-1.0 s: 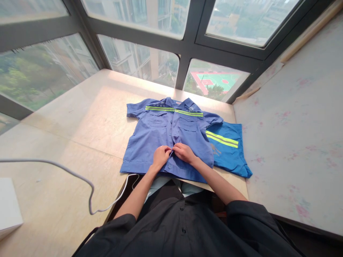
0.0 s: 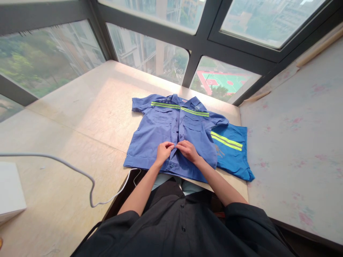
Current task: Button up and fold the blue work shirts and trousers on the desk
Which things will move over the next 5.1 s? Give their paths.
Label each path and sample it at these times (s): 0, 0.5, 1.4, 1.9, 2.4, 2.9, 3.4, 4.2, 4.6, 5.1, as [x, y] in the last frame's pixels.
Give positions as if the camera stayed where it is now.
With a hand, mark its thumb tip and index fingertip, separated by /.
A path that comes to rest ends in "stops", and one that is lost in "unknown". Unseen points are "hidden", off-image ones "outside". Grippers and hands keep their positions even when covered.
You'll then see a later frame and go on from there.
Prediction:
right hand: [178, 147]/[174, 148] [177, 147]/[172, 145] [175, 147]/[173, 148] [177, 147]/[174, 148] [177, 148]/[175, 149] [176, 147]/[173, 148] [180, 145]/[178, 141] [175, 148]/[177, 150] stops

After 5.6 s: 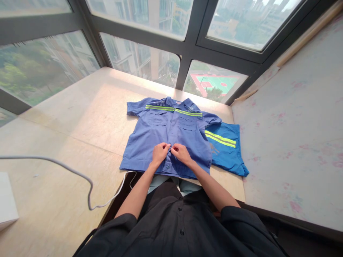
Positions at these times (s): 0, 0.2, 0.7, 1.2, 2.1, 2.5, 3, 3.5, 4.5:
left hand: [169, 145]/[170, 148] [168, 145]/[169, 148] [166, 151]/[166, 143] [165, 161]/[163, 150] [166, 134]/[169, 131] [166, 134]/[168, 133] [170, 135]/[169, 134] [171, 133]/[172, 133] [172, 132]/[170, 133]
right hand: [172, 149]/[173, 153] [172, 149]/[173, 152] [175, 147]/[174, 148] [181, 151]/[182, 142] [182, 143]/[179, 136] [172, 136]/[164, 132] [176, 133]/[173, 135] [174, 133]/[171, 134] [173, 133]/[169, 133]

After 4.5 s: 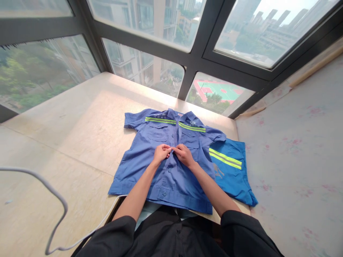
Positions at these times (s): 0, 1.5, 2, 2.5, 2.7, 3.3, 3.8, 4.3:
left hand: [173, 149]/[170, 149] [170, 154]/[173, 151] [170, 152]/[171, 149] [169, 153]/[170, 149] [167, 157]/[167, 153] [152, 163]/[147, 155] [148, 161]/[144, 156] [160, 156]/[151, 147]
right hand: [175, 150]/[170, 149] [176, 150]/[171, 151] [174, 147]/[173, 144] [172, 152]/[171, 151] [178, 153]/[176, 149] [184, 159]/[184, 150] [182, 167]/[184, 153] [185, 171]/[182, 158]

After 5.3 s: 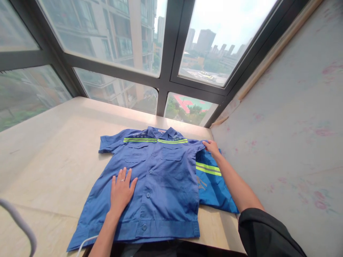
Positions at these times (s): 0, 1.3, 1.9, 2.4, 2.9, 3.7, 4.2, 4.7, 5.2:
left hand: [135, 179]/[131, 170] [152, 157]/[154, 157] stops
right hand: [202, 142]/[203, 144] [159, 157]/[155, 158] stops

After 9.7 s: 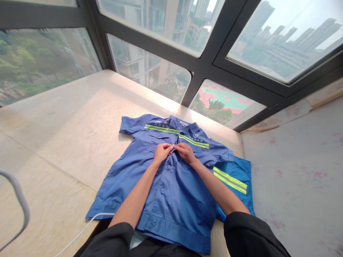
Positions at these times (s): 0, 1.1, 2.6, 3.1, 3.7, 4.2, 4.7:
left hand: [174, 146]/[173, 147] [171, 152]/[173, 147] [170, 148]/[170, 146] [170, 150]/[171, 146] [174, 156]/[175, 146] [175, 156]/[175, 146] [174, 146]/[174, 142]
right hand: [176, 149]/[171, 147] [174, 148]/[170, 149] [173, 151]/[173, 149] [174, 149]/[173, 150] [227, 157]/[231, 154] [232, 149]/[228, 150] [228, 149]/[230, 143]

